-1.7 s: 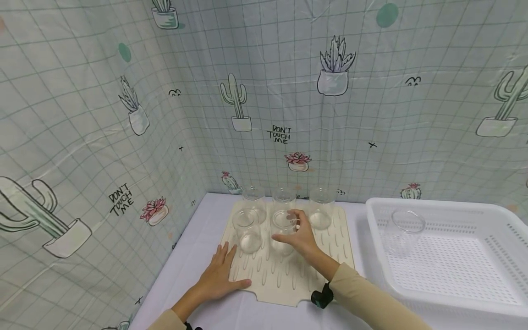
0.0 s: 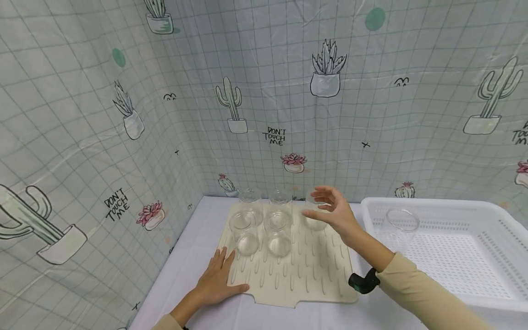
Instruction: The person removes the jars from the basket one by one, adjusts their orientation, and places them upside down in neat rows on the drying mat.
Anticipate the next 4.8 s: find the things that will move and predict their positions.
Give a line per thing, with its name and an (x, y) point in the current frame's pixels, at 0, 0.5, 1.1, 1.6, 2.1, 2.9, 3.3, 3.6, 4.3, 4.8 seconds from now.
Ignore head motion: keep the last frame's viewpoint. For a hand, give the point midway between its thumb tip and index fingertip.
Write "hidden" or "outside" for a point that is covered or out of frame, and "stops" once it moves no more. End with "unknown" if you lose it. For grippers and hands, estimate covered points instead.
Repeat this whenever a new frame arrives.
clear plastic jar: (398, 230) (398, 230) (398, 230) (398, 230) (398, 230) (398, 230) (398, 229) (400, 226) (416, 218) (422, 213)
right hand: (311, 200) (355, 188) (390, 188) (402, 198) (406, 213) (397, 225) (396, 228) (397, 225) (412, 215) (417, 211)

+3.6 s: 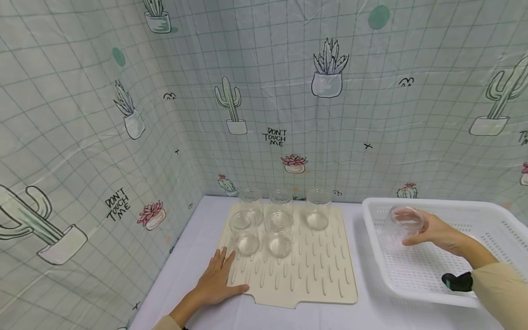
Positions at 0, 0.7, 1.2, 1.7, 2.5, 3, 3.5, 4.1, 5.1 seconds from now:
clear plastic jar: (402, 228) (417, 220) (424, 215) (420, 213) (400, 206) (375, 201) (353, 199) (346, 203) (354, 205)
right hand: (399, 226) (414, 217) (420, 212) (416, 208) (393, 204) (375, 200) (355, 202) (347, 204) (371, 191)

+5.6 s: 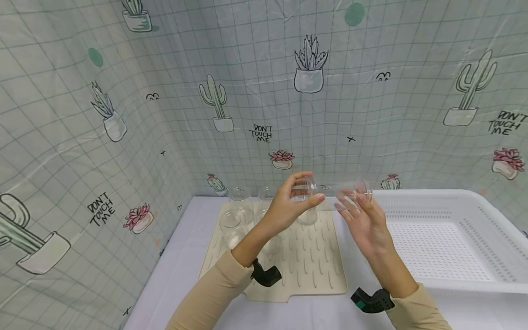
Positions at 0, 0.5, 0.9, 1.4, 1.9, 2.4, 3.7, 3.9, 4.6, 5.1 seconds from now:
clear plastic jar: (339, 192) (337, 194) (336, 195) (337, 194) (338, 193) (337, 190) (326, 202) (323, 206) (312, 220) (307, 226)
left hand: (318, 185) (316, 185) (315, 186) (316, 187) (300, 184) (263, 182) (226, 229) (229, 237) (234, 254) (234, 258)
right hand: (358, 188) (351, 190) (352, 189) (354, 190) (356, 185) (354, 183) (339, 191) (334, 193) (314, 208) (308, 213)

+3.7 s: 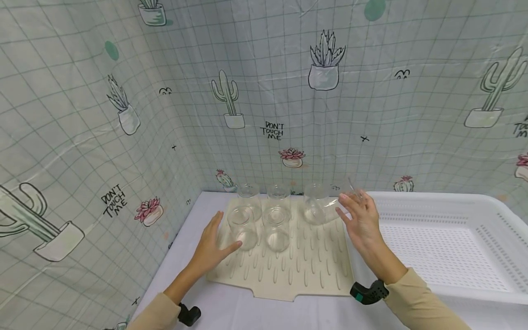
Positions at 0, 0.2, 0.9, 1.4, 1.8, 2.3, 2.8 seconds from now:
clear plastic jar: (337, 203) (333, 207) (322, 220) (316, 226) (314, 228) (312, 229) hidden
left hand: (234, 226) (238, 234) (242, 252) (242, 255) stops
right hand: (351, 192) (345, 194) (324, 208) (318, 213) (315, 217) (313, 219) unknown

